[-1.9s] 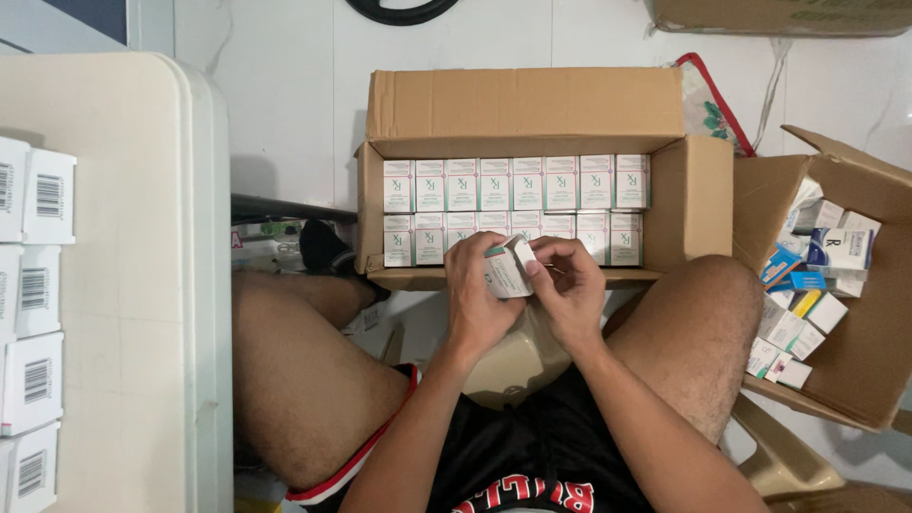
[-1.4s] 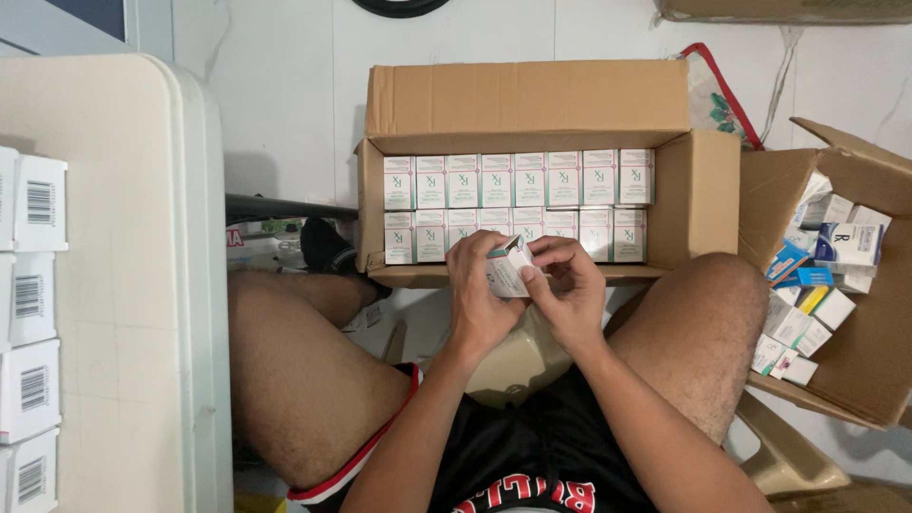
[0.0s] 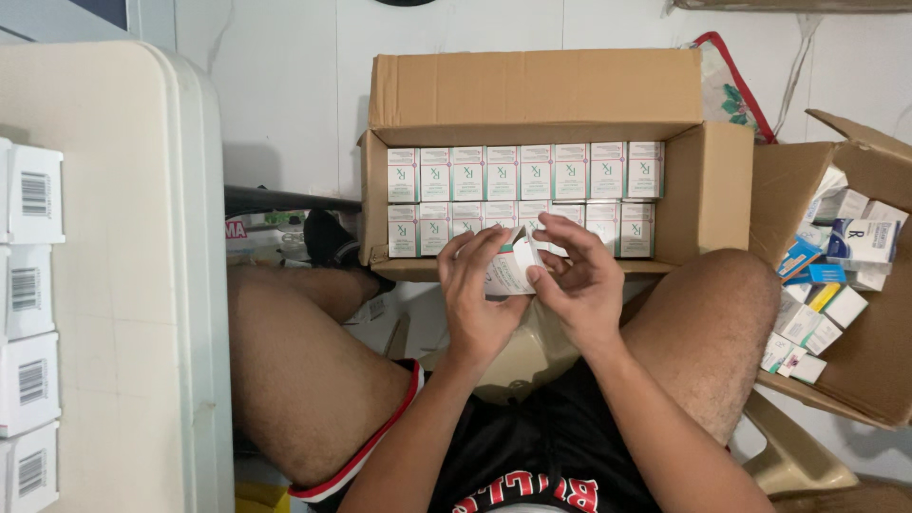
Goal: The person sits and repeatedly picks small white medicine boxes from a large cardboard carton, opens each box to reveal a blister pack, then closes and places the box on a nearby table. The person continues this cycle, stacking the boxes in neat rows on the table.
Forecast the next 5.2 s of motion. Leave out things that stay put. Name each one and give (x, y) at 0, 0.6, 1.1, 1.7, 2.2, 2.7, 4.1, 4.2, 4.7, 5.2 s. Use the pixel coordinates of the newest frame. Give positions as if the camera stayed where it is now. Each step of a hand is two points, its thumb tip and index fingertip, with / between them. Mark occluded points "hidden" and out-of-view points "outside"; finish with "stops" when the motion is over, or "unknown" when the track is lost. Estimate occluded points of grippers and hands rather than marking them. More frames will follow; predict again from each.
white and green Rx medicine box: (512, 265) (521, 268) (497, 240) (201, 339) outside outside hidden hidden hidden hidden
white and green Rx medicine box: hidden hidden hidden hidden hidden hidden (518, 215) (523, 216) (536, 245) (545, 258)
left hand: (525, 280)/(506, 231) (538, 284)/(521, 234) (515, 265)/(469, 222) (109, 454)/(45, 354) outside (230, 350)/(141, 318) (513, 220)/(482, 212) (523, 223)/(502, 203) (511, 259)/(491, 212) (509, 264)/(495, 229)
right hand: (533, 272)/(546, 233) (534, 264)/(537, 234) (514, 258)/(512, 239) (200, 509)/(133, 484) outside (365, 257)/(336, 235) (530, 228)/(564, 186) (533, 242)/(554, 186) (586, 257)/(591, 223) (566, 285)/(578, 235)

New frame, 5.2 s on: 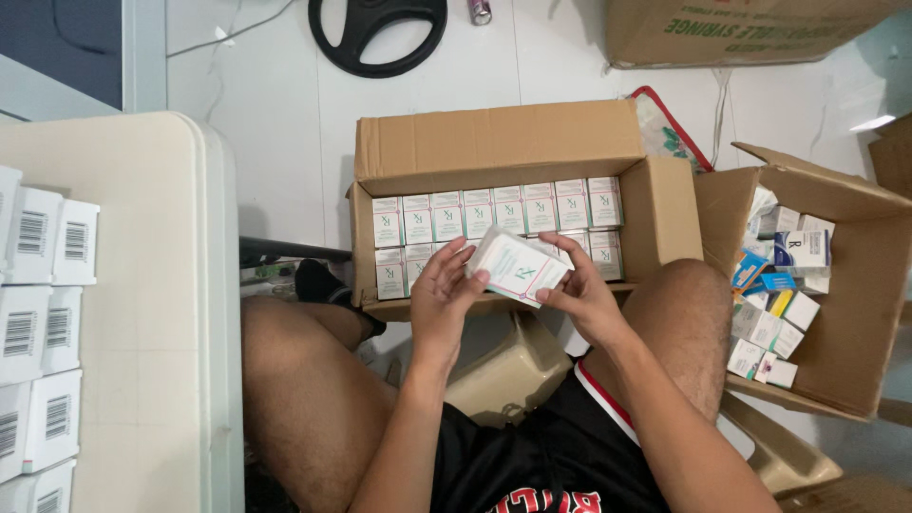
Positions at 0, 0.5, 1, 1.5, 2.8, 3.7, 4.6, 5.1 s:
white and green Rx medicine box: (517, 268) (506, 291) (487, 271) (502, 282) (474, 272) (474, 279) (491, 278) (485, 275)
white plastic vial tray: hidden hidden hidden (500, 277) (518, 263) (514, 267) hidden hidden
left hand: (486, 275)/(471, 247) (505, 304)/(491, 268) (479, 269)/(453, 243) (488, 264)/(472, 255) (502, 277)/(452, 249) (496, 275)/(447, 259) (501, 284)/(463, 262) (496, 282)/(458, 262)
right hand: (539, 291)/(545, 246) (546, 275)/(542, 244) (532, 269)/(527, 240) (537, 273)/(522, 267) (527, 271)/(522, 276) (530, 267)/(517, 262) (525, 267)/(525, 258) (523, 276)/(517, 258)

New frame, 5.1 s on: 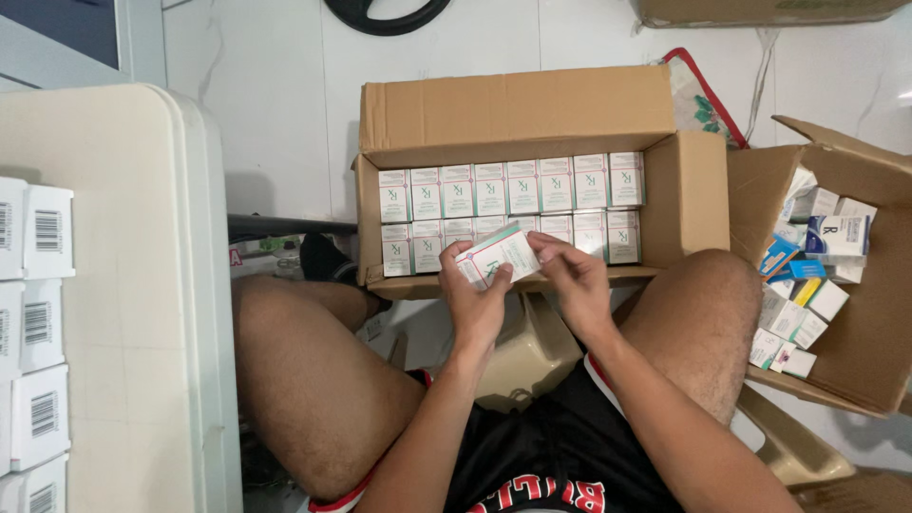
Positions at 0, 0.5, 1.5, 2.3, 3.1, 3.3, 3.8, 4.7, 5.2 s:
white and green Rx medicine box: (497, 258) (510, 230) outside outside outside outside outside outside outside
stack of white Rx medicine boxes: (33, 349) (33, 349) (33, 349) (33, 349) (33, 349) (33, 349) outside outside outside
left hand: (508, 268)/(468, 245) (502, 259)/(469, 230) outside outside (119, 494)/outside (80, 482)/(131, 427) outside/(68, 372) outside/(26, 345) outside/(32, 352)
right hand: (537, 262)/(532, 242) (532, 235)/(522, 210) outside outside outside outside outside outside outside

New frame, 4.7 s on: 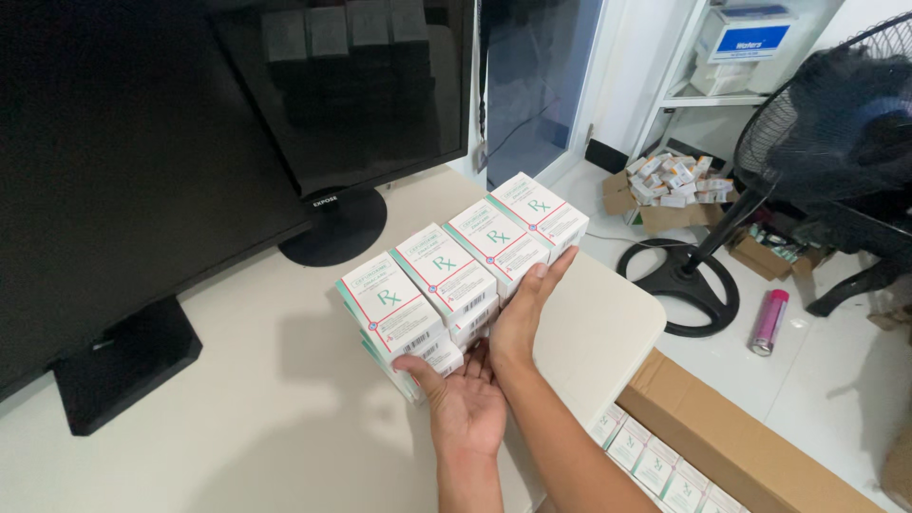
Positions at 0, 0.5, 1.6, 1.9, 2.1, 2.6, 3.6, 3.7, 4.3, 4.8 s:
white and green Rx medicine box: (443, 268) (397, 258) hidden hidden hidden hidden hidden hidden hidden hidden
white and green Rx medicine box: (388, 302) (340, 300) hidden hidden hidden hidden hidden hidden hidden hidden
white and green Rx medicine box: hidden hidden (663, 492) (665, 480) (699, 467) (742, 495) (724, 500) (726, 508) (729, 506) (710, 506)
stack of white Rx medicine boxes: (467, 271) (467, 337) stops
left hand: (395, 368)/(458, 331) (452, 386)/(509, 340) (657, 417)/(668, 434) (670, 426)/(676, 439) (690, 439)/(682, 438) (735, 477)/(725, 449) (722, 501)/(697, 454) (724, 510)/(702, 460) outside/(721, 477) outside/(711, 469)
right hand: (541, 265)/(572, 248) (596, 288)/(641, 262) (649, 501)/outside (668, 496)/(693, 494) (702, 502)/(707, 484) outside outside outside outside outside

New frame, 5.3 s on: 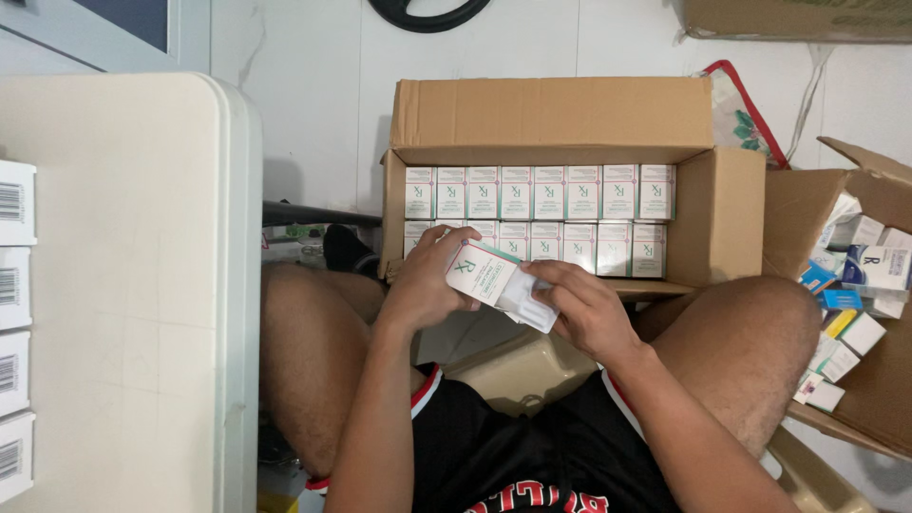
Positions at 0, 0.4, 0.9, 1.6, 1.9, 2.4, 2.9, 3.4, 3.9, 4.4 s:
white and green Rx medicine box: (482, 272) (475, 294) (475, 292) (480, 278) (488, 270) (494, 263) (492, 260) (495, 265) stops
white plastic vial tray: (529, 299) (529, 319) (570, 292) (562, 281) (562, 278) (574, 263) (572, 271) (570, 273) (578, 268) (577, 264)
left hand: (476, 314)/(475, 236) (467, 337)/(471, 267) (476, 305)/(470, 281) (478, 315)/(467, 243) (495, 299)/(467, 237) (505, 296)/(465, 237) (489, 280)/(466, 232) (494, 286)/(470, 235) (500, 288)/(476, 236) (502, 292)/(474, 235)
right hand: (540, 305)/(540, 295) (530, 320)/(512, 291) (560, 298)/(552, 272) (569, 278)/(566, 263) (566, 275)/(568, 260) (580, 258)/(582, 250) (574, 266)/(580, 254) (573, 266)/(576, 258) (584, 260)/(584, 253) (582, 259)/(586, 245)

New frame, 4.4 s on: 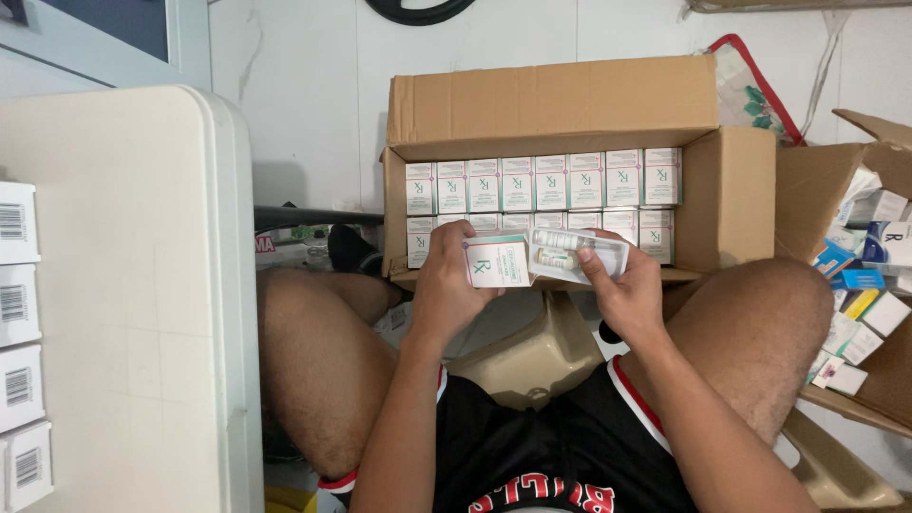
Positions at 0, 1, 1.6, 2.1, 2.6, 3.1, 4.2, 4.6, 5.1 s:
white and green Rx medicine box: (497, 261) (499, 261) (522, 268) (521, 265) (519, 263) (522, 264) (544, 258) (551, 264) (549, 266)
white plastic vial tray: (577, 256) (576, 261) (574, 263) (572, 257) (559, 260) hidden hidden hidden hidden
left hand: (502, 288)/(471, 231) (500, 286)/(474, 230) (524, 295)/(492, 238) (526, 289)/(489, 237) (521, 287)/(489, 235) (523, 285)/(490, 237) (548, 285)/(527, 228) (554, 291)/(538, 236) (556, 289)/(537, 236)
right hand: (582, 251)/(587, 237) (580, 253)/(584, 242) (559, 258)/(582, 242) (559, 252)/(576, 240) (573, 248)/(564, 240) (556, 262)/(558, 258) (553, 266)/(547, 244) (563, 266)/(554, 243) (563, 265)/(553, 245)

